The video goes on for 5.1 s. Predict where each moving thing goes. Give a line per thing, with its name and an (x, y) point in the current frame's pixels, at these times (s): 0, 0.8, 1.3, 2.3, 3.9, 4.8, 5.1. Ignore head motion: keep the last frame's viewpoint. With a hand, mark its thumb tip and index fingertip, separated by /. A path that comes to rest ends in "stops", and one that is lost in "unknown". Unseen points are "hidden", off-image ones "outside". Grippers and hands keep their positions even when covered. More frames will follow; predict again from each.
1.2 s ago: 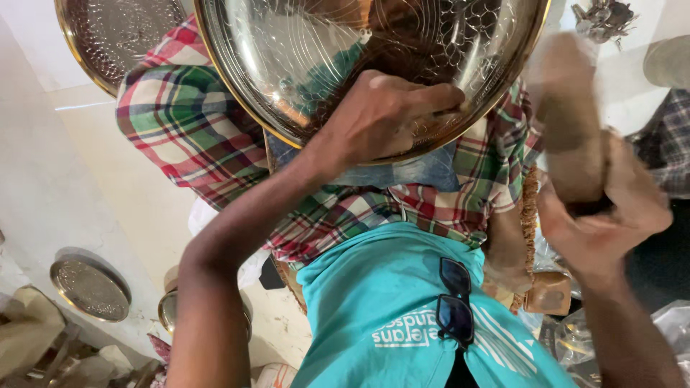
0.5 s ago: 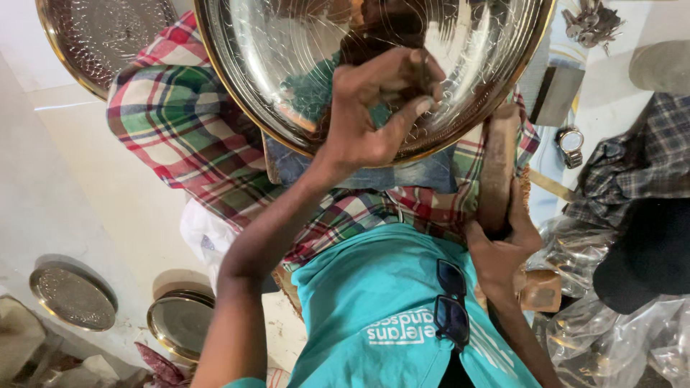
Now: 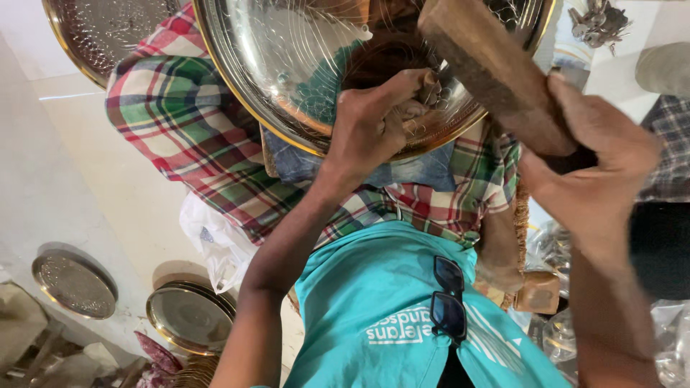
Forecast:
large engraved steel plate with gold rim: (371, 52) (370, 43) (370, 43) (373, 37) (406, 0) (378, 56) (374, 56)
wooden mallet stick: (505, 81) (460, 45) (450, 70) (589, 157) (598, 63) (535, 134) (536, 127)
small metal chisel: (428, 88) (402, 92) (425, 101) (472, 118) hidden (371, 85) (381, 97)
left hand: (391, 103)/(426, 72) (399, 99)/(405, 84) (401, 104)/(411, 91) (429, 111)/(492, 105) outside (364, 104)/(376, 71) (369, 110)/(382, 83)
right hand: (530, 147)/(562, 76) (551, 90)/(502, 11) (541, 88)/(470, 12) (543, 201)/(583, 171) (500, 100)/(552, 85) (486, 188)/(502, 168) (484, 187)/(499, 168)

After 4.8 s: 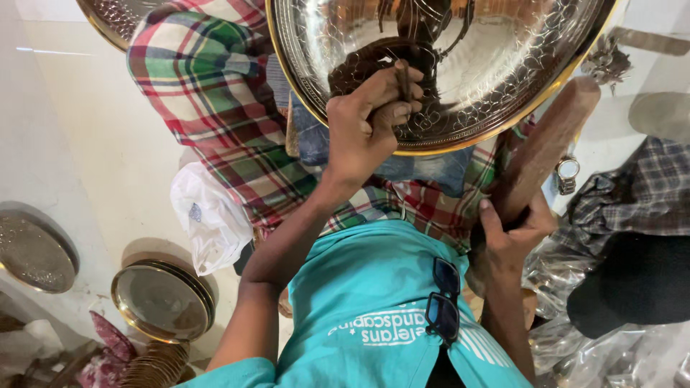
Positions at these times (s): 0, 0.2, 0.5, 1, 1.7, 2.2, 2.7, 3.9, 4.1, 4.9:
large engraved steel plate with gold rim: (440, 52) (435, 51) (435, 51) (435, 51) (435, 51) (435, 51) (432, 62) (413, 48) stops
wooden mallet stick: (541, 156) (544, 150) (522, 104) (478, 98) (428, 49) (464, 94) (506, 149) (471, 95) (440, 63) (430, 60)
small metal chisel: (404, 84) (411, 98) (419, 104) (399, 116) (395, 109) (409, 120) (447, 125) (399, 116) (396, 108) (396, 110)
left hand: (393, 102)/(413, 72) (396, 108)/(416, 84) (392, 122)/(422, 93) (382, 125)/(396, 104) (386, 120)/(396, 110) (388, 126)/(411, 105) (413, 138)/(452, 119) (391, 126)/(396, 110) (389, 123)/(394, 105) (384, 135)/(397, 114)
right hand: (488, 200)/(506, 184) (488, 199)/(503, 183) (515, 169)/(553, 121) (532, 133)/(493, 47) (511, 113)/(468, 45) (519, 132)/(487, 44) (516, 209)/(538, 154) (543, 136)/(501, 59) (524, 116)/(477, 40) (503, 111)/(455, 35)

